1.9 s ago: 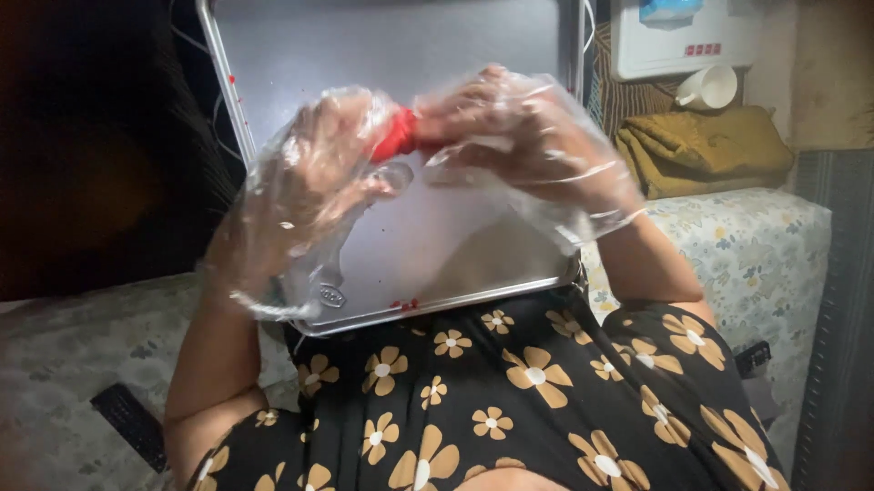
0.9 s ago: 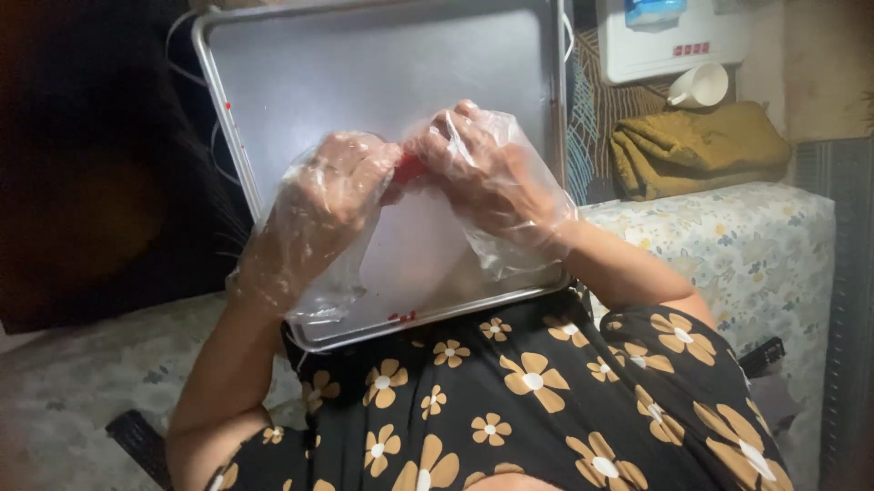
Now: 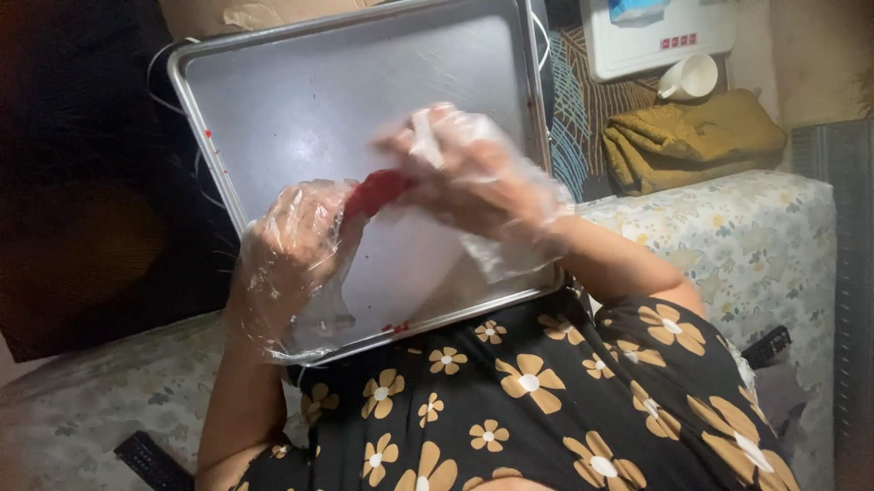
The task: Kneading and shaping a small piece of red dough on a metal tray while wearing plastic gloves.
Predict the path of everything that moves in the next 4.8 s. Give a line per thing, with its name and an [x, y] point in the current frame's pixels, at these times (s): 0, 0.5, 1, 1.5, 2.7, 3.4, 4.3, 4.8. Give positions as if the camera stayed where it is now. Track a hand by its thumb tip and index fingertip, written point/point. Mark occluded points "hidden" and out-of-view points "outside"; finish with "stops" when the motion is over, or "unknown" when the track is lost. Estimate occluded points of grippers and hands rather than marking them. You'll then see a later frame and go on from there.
small piece of red dough: [377, 192] [392, 214] [378, 197] [392, 190] [384, 205] [377, 190] [378, 187] [374, 202]
left hand: [361, 209]/[346, 211] [406, 222]/[360, 194] [398, 187]/[374, 200] [378, 216]/[371, 194] [407, 218]/[366, 198] [361, 210]/[355, 192] [363, 240]/[343, 188] [345, 236]/[336, 198]
right hand: [384, 214]/[360, 158] [420, 232]/[363, 180] [414, 187]/[386, 172] [402, 197]/[390, 182] [429, 208]/[401, 186] [406, 188]/[393, 176] [405, 209]/[411, 194] [401, 218]/[407, 165]

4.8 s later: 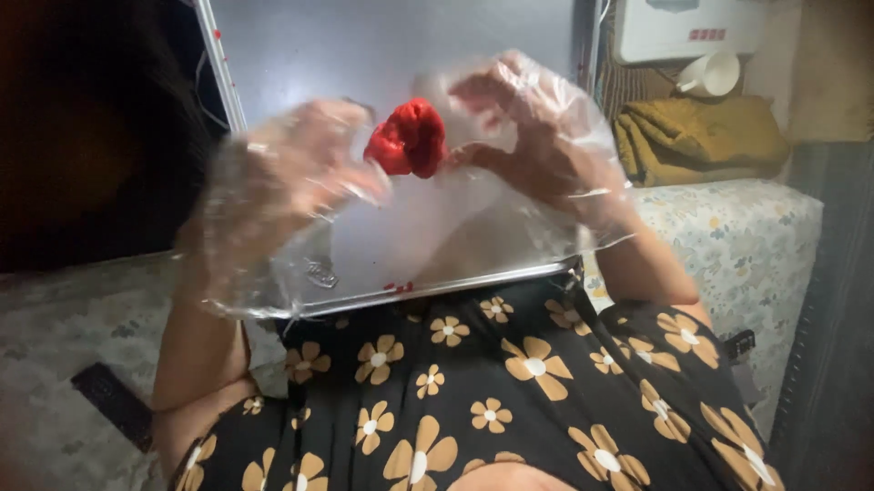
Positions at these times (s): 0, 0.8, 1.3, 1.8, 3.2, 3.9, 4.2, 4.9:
small piece of red dough: [407, 139] [397, 92] [428, 149] [410, 135] [435, 134] [422, 134] [410, 143] [431, 142]
left hand: [369, 172]/[365, 126] [342, 125]/[329, 81] [441, 189]/[406, 120] [399, 140]/[377, 109] [390, 132]/[396, 123] [387, 154]/[395, 96] [392, 154]/[401, 113] [418, 166]/[402, 131]
right hand: [434, 161]/[450, 102] [459, 141]/[410, 99] [446, 158]/[437, 114] [445, 148]/[423, 101] [500, 152]/[448, 110] [506, 51]/[463, 36] [476, 90]/[437, 84] [459, 194]/[436, 122]

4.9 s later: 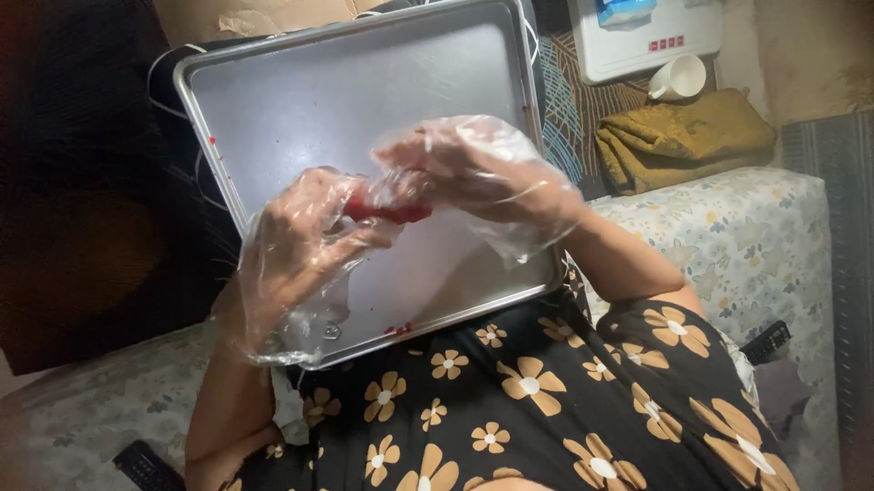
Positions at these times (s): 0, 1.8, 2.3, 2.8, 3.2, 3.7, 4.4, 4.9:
small piece of red dough: [386, 205] hidden hidden hidden hidden [359, 193] [377, 165] [376, 166]
left hand: [382, 226]/[364, 199] [313, 194]/[317, 159] [316, 191]/[319, 158] [308, 186]/[316, 155] [310, 190]/[320, 158] [317, 187]/[318, 161] [316, 190]/[321, 161] [325, 187]/[320, 175]
right hand: [417, 244]/[384, 189] [382, 265]/[347, 238] [375, 188]/[374, 198] [366, 236]/[318, 210] [360, 172]/[324, 194] [352, 257]/[333, 196] [368, 238]/[325, 174] [384, 159]/[335, 166]

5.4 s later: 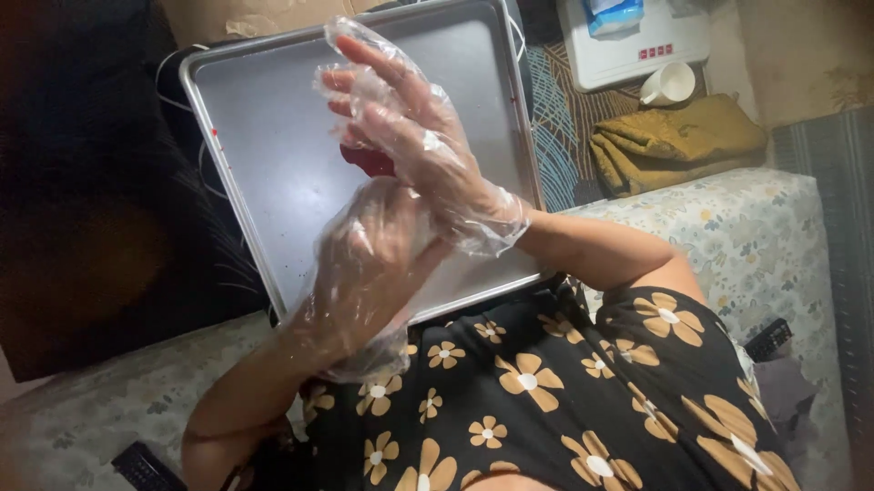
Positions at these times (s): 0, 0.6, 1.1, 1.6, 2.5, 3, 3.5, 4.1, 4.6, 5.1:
small piece of red dough: [369, 158] [369, 158] hidden hidden [354, 168] [368, 202] [364, 174] [369, 210] [378, 202] [389, 194]
left hand: [449, 218]/[395, 190] [458, 339]/[450, 321] [296, 180]/[329, 158] [318, 159]/[325, 154] [331, 156]/[321, 161] [334, 149]/[331, 153] [322, 150]/[331, 157] [331, 141]/[325, 163] [323, 141]/[322, 142] [327, 149]/[325, 149]
right hand: [371, 104]/[348, 41] [361, 171]/[329, 118] [354, 191]/[359, 183] [361, 129]/[373, 117] [374, 234]/[352, 202] [351, 219]/[368, 190] [361, 238]/[351, 173] [353, 220]/[366, 201] [337, 228]/[345, 202] [358, 169]/[377, 135]

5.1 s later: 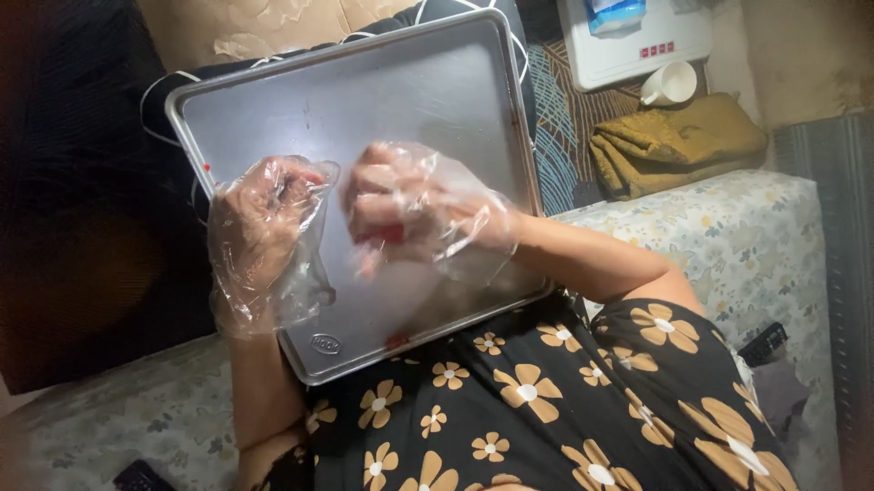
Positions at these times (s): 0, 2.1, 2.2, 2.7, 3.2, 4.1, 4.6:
small piece of red dough: [384, 230] [365, 227] [366, 229] [373, 237] hidden hidden [375, 219]
right hand: [351, 200]/[370, 165] [356, 265]/[353, 213] [345, 266]/[331, 225] [343, 266]/[359, 226] [354, 244]/[355, 227] [362, 224]/[371, 227] [359, 255]/[346, 217]

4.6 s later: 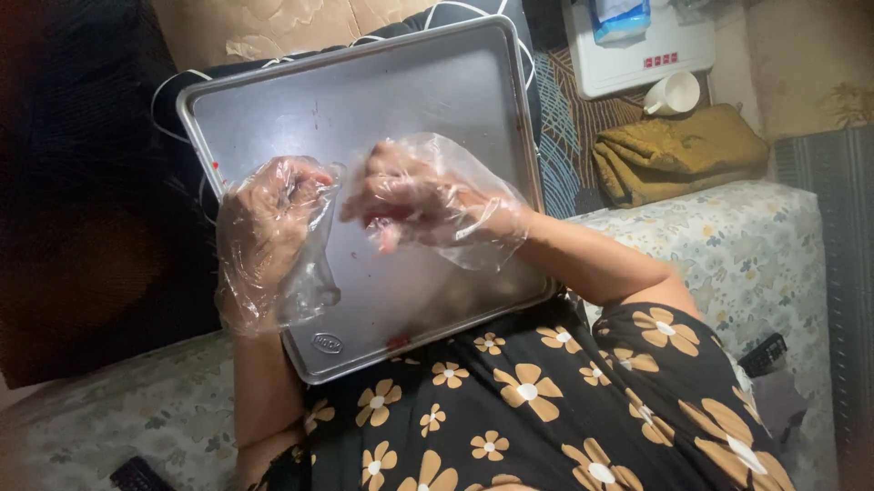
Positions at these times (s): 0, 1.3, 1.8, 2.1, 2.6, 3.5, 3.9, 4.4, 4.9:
small piece of red dough: [380, 218] [376, 205] [372, 209] [377, 196] [375, 208] [367, 189] [370, 201] [365, 194] [375, 195]
left hand: [320, 175]/[326, 183] [322, 178]/[321, 173] [387, 226]/[363, 176] [382, 220]/[361, 181] [367, 210]/[350, 202] [358, 192]/[348, 188] [353, 207]/[348, 183] [368, 194]/[356, 186] [344, 202]/[351, 180]
right hand: [363, 254]/[351, 216] [389, 222]/[346, 180] [398, 211]/[374, 185] [403, 217]/[380, 184] [369, 216]/[369, 171] [404, 189]/[393, 171] [401, 215]/[357, 167] [398, 198]/[369, 174] [411, 216]/[367, 167]

